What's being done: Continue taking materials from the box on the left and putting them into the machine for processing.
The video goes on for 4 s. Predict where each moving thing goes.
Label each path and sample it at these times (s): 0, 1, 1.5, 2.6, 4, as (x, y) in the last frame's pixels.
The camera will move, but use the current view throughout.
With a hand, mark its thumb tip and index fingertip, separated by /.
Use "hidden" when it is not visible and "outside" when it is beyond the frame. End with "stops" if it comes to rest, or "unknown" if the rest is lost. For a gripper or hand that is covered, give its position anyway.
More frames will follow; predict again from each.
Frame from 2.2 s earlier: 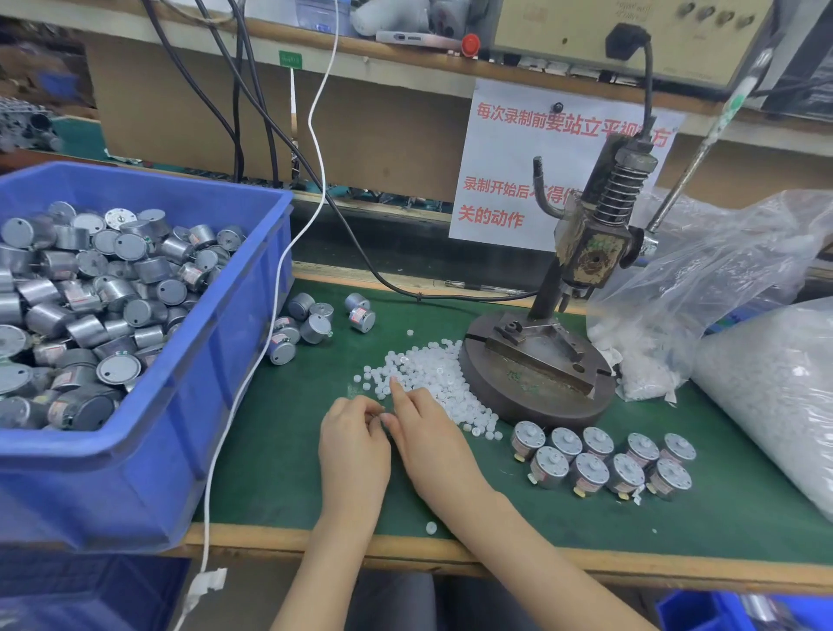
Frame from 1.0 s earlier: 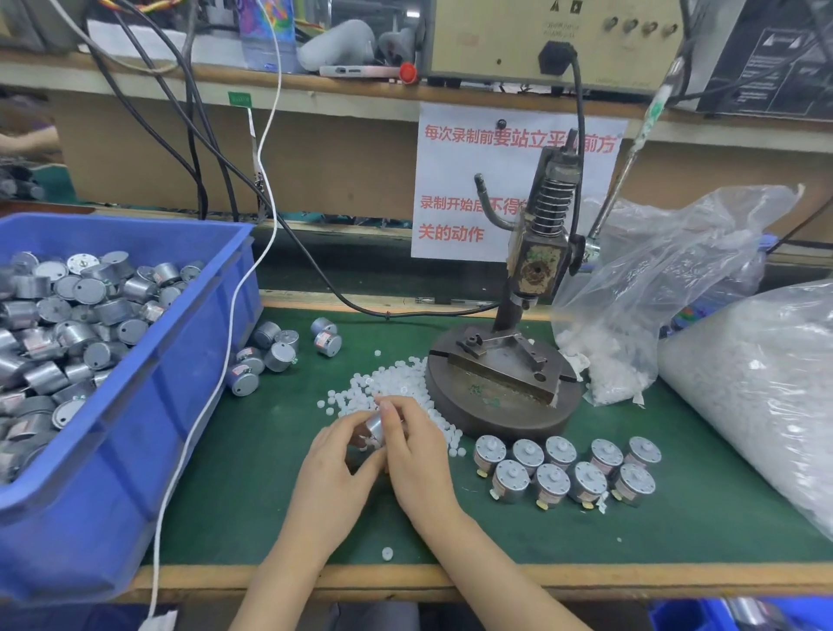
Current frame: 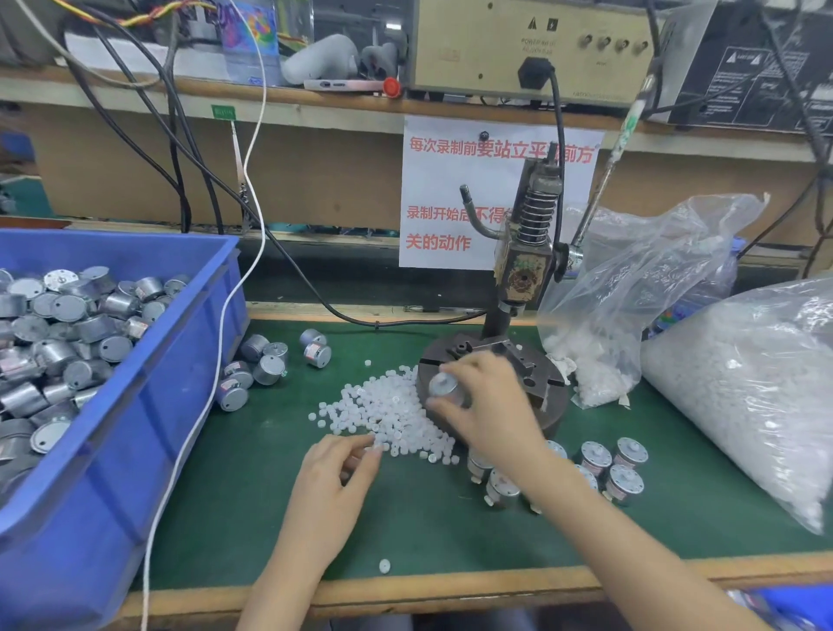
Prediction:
small silver cylindrical motor: (445, 388) (498, 355) (498, 355) (523, 371) (578, 427)
metal press lever with green label: (613, 160) (613, 160) (629, 172) (611, 161) (611, 161)
left hand: (380, 449)/(383, 440) (362, 454)/(378, 465) (362, 457)/(379, 467) (362, 456)/(378, 467) (378, 458)/(378, 445)
right hand: (427, 393)/(438, 359) (544, 326)/(540, 295) (600, 198)/(598, 183) (505, 374)/(521, 359) (372, 430)/(367, 413)

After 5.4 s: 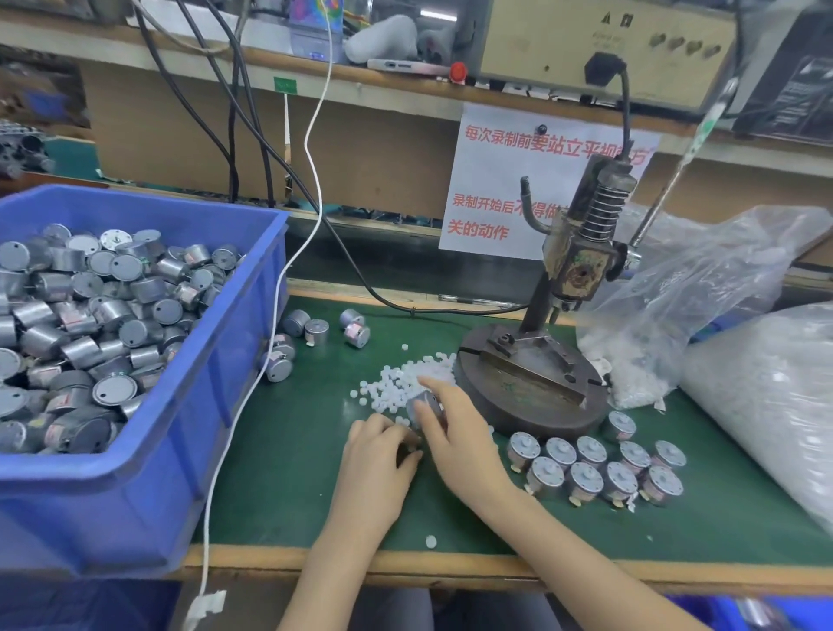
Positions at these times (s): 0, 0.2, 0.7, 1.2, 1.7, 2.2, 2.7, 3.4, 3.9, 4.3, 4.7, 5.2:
small silver cylindrical motor: (424, 409) (440, 419) (413, 435) (414, 438) (395, 434) (427, 423) (416, 421) (527, 351) (546, 345) stops
metal press lever with green label: (685, 161) (685, 161) (685, 161) (685, 161) (685, 161) (685, 161) (685, 161) (685, 161) (685, 161) (685, 161) (683, 163) (735, 219)
left hand: (419, 438)/(418, 432) (417, 442)/(419, 437) (373, 442)/(404, 421) (371, 442)/(401, 419) (369, 443)/(396, 423) (430, 451)/(437, 405) (406, 431)/(398, 388) (406, 433)/(418, 436) (404, 432)/(420, 436) (401, 430)/(417, 435) (400, 430)/(417, 437) (394, 429)/(409, 425)
right hand: (413, 402)/(409, 375) (437, 415)/(433, 379) (411, 423)/(399, 384) (407, 430)/(398, 387) (394, 440)/(382, 396) (415, 414)/(414, 375) (421, 452)/(387, 402) (501, 350)/(517, 341) (527, 343)/(555, 336) (572, 324)/(602, 289) (635, 210)/(653, 186) (659, 222)/(685, 238)

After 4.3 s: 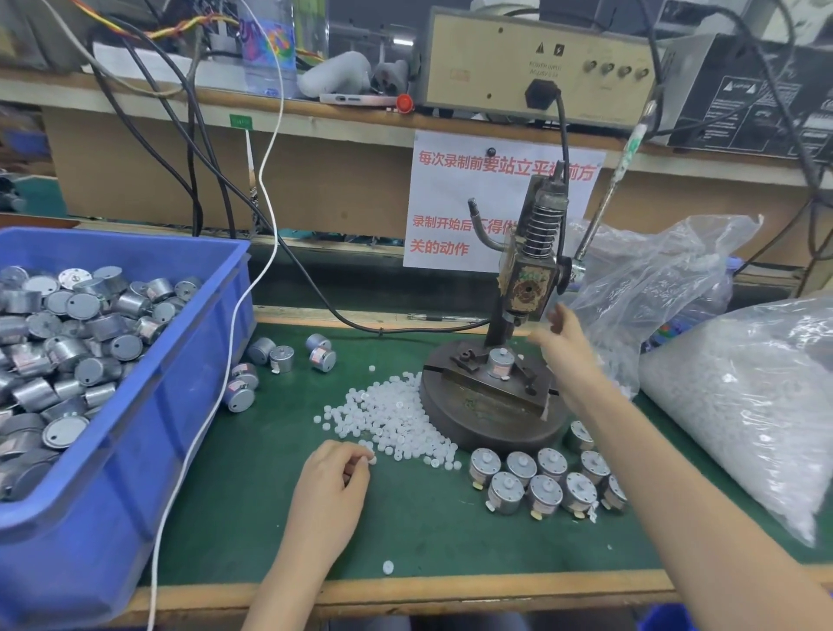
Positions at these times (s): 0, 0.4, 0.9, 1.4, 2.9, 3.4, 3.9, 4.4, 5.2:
small silver cylindrical motor: (501, 363) (501, 363) (501, 363) (502, 360) (645, 486) (651, 493) stops
small silver cylindrical motor: (323, 359) (323, 359) (323, 359) (323, 359) (323, 359) (323, 359) (323, 360) (364, 383) (380, 471)
metal press lever with green label: (616, 182) (616, 180) (662, 231) (615, 179) stops
left hand: (362, 454)/(377, 458) (361, 454)/(377, 460) (355, 453)/(370, 448) (384, 463)/(379, 431) (382, 461)/(384, 448) (389, 467)/(378, 470) (390, 469)/(375, 474) (393, 467)/(383, 475) (362, 449)/(375, 446)
right hand: (529, 337)/(557, 301) (575, 226)/(594, 202) (594, 237)/(615, 252) (499, 355)/(496, 341) (653, 465)/(634, 477) (384, 392)/(379, 377) (317, 367)/(330, 348) (354, 381)/(364, 373) (377, 459)/(375, 416)

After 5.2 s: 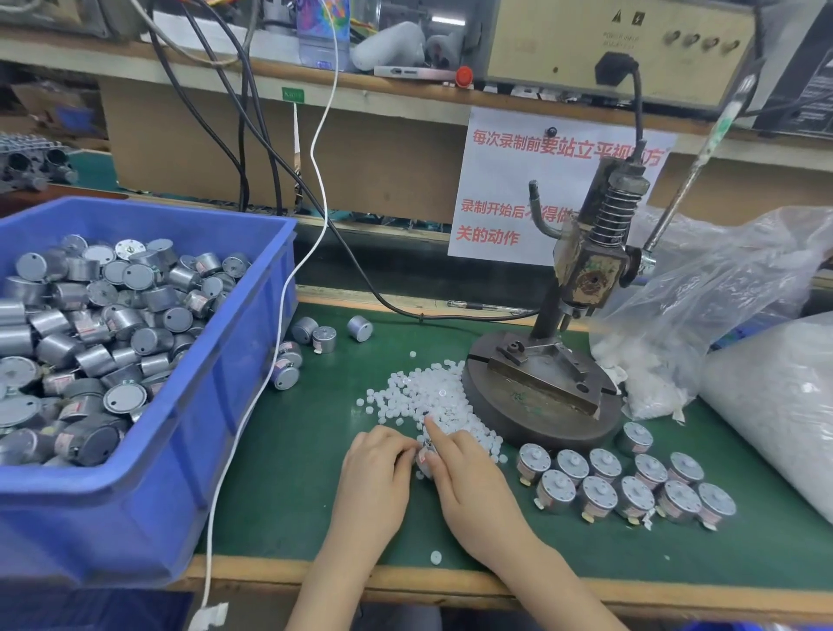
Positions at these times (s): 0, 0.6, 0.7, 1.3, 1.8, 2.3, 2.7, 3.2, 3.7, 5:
small silver cylindrical motor: (427, 459) (412, 454) (412, 455) (442, 448) (536, 368) (547, 362) (555, 352) (558, 357) (558, 357) (676, 440)
metal press lever with green label: (700, 161) (700, 161) (700, 161) (700, 161) (700, 161) (700, 161) (700, 161) (698, 163) (753, 217) (698, 167)
left hand: (407, 435)/(419, 434) (390, 434)/(409, 427) (390, 434)/(409, 428) (404, 435)/(418, 446) (409, 440)/(426, 451) (411, 441)/(426, 453) (411, 444)/(427, 455) (410, 445)/(429, 458) (413, 448)/(428, 454) (413, 451)/(417, 451)
right hand: (424, 447)/(421, 403) (406, 462)/(405, 413) (406, 467)/(404, 423) (425, 452)/(442, 422) (518, 367)/(525, 348) (531, 365)/(546, 356) (540, 350)/(563, 343) (671, 170)/(681, 170) (682, 235)/(693, 218) (661, 438)/(668, 426)

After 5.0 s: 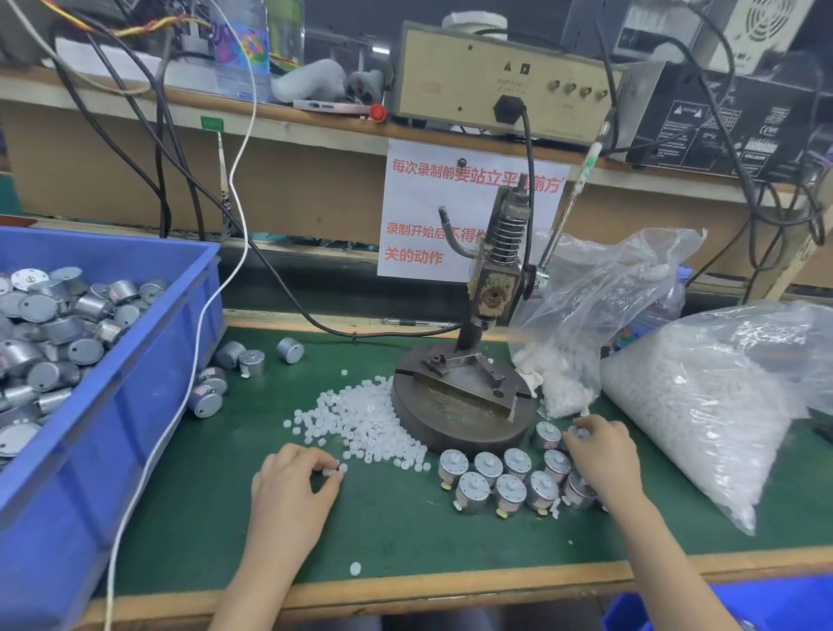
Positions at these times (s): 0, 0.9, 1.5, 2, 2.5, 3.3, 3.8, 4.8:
small silver cylindrical motor: (290, 350) (285, 349) (285, 365) (375, 446) (373, 448) (351, 471) (342, 467) (348, 460)
left hand: (339, 467)/(341, 467) (347, 457)/(344, 460) (335, 453)/(342, 445) (357, 468)/(365, 461) (347, 457)/(351, 459) (332, 450)/(345, 450) (328, 449)/(340, 451) (336, 454)/(350, 445)
right hand: (569, 434)/(577, 423) (299, 365)/(294, 335) (279, 368)/(287, 350) (365, 449)/(367, 430) (371, 436)/(372, 401) (349, 458)/(342, 419) (336, 471)/(337, 420) (343, 455)/(343, 422)

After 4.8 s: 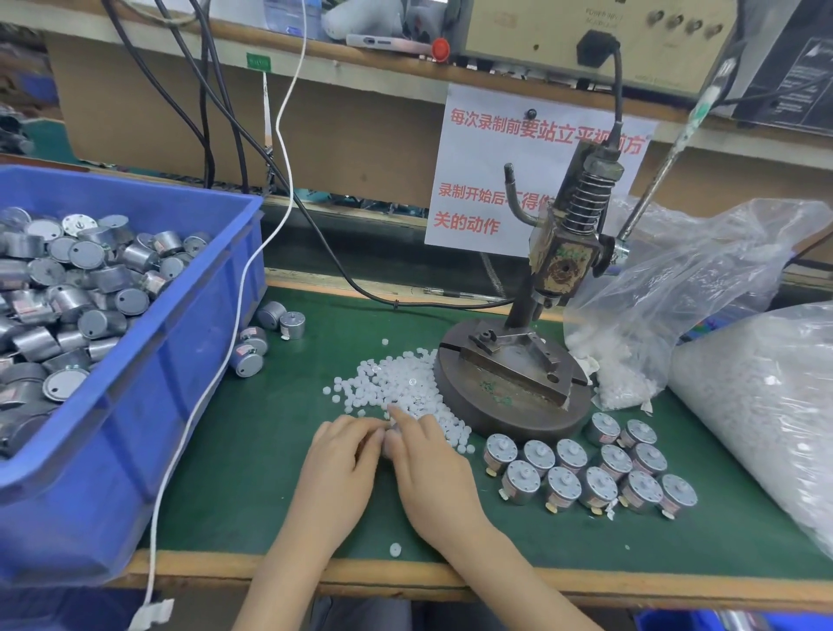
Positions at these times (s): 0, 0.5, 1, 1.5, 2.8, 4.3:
small silver cylindrical motor: (392, 436) (387, 429) (402, 435) (523, 347) (527, 347) (481, 462)
metal press lever with green label: (677, 148) (677, 148) (677, 148) (677, 148) (731, 215) (679, 152)
left hand: (378, 427)/(392, 419) (399, 442)/(399, 417) (402, 432)/(398, 431) (372, 428)/(379, 440) (366, 430)/(370, 411) (384, 437)/(383, 428)
right hand: (384, 429)/(384, 394) (395, 431)/(379, 382) (388, 444)/(394, 411) (510, 344)/(533, 331) (641, 232)/(651, 237) (453, 472)/(458, 438)

